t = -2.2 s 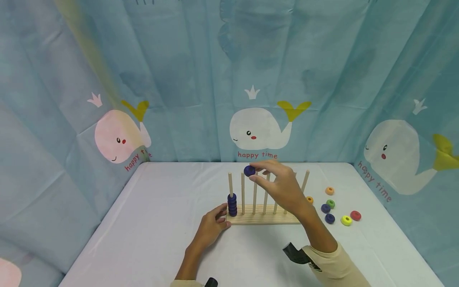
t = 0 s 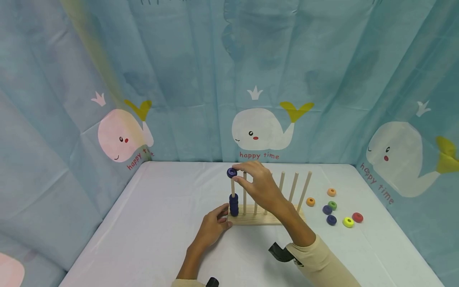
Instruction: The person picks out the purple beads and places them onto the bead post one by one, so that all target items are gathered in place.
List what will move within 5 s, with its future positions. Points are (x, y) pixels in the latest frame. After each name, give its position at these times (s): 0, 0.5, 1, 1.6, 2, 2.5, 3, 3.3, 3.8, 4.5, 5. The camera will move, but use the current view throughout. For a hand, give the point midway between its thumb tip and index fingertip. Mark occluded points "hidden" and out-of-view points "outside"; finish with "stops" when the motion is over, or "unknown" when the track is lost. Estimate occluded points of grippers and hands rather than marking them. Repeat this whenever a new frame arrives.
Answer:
purple bead: (232, 172) (233, 194) stops
right hand: (229, 174) (236, 172) (261, 174) (294, 185) (306, 190) (319, 201) (324, 205) (326, 209) (328, 214) (328, 219) (328, 221)

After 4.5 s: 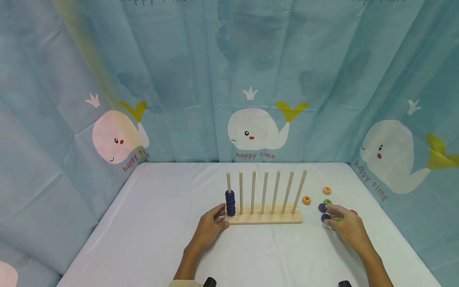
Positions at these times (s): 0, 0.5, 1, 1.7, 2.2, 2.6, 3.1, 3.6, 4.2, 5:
purple bead: (326, 218) (326, 218) (324, 219) (322, 205) (323, 190) (322, 180) (312, 167) (289, 163) (267, 166) (241, 171)
right hand: (323, 217) (323, 219) (323, 220) (318, 206) (320, 192) (321, 182) (310, 169) (287, 165) (263, 169) (238, 174)

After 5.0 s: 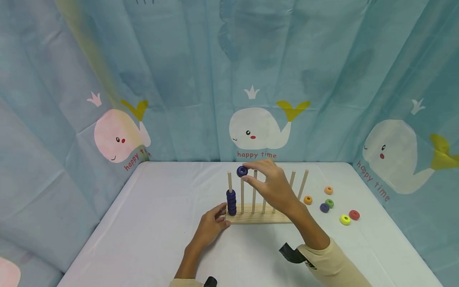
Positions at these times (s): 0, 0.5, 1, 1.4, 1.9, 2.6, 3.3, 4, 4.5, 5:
purple bead: (242, 171) (234, 173) (230, 170) (231, 188) stops
right hand: (239, 173) (230, 175) (226, 173) (227, 173) (235, 172) (263, 180) (289, 189) (317, 189) (323, 193) (324, 199)

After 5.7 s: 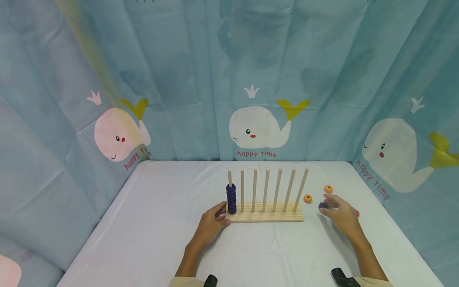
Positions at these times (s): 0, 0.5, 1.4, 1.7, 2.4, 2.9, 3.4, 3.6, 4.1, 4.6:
purple bead: (323, 206) (318, 210) (318, 201) (319, 196) (324, 176) (315, 163) (296, 161) (287, 161) (266, 163) (246, 167)
right hand: (321, 205) (317, 211) (315, 204) (317, 198) (322, 177) (313, 166) (294, 164) (285, 164) (262, 166) (242, 170)

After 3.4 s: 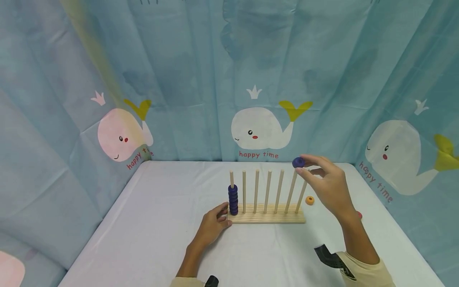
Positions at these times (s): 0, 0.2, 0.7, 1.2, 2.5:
purple bead: (298, 163) (289, 162) (268, 164) (248, 168) hidden
right hand: (296, 165) (287, 165) (264, 167) (244, 171) unknown

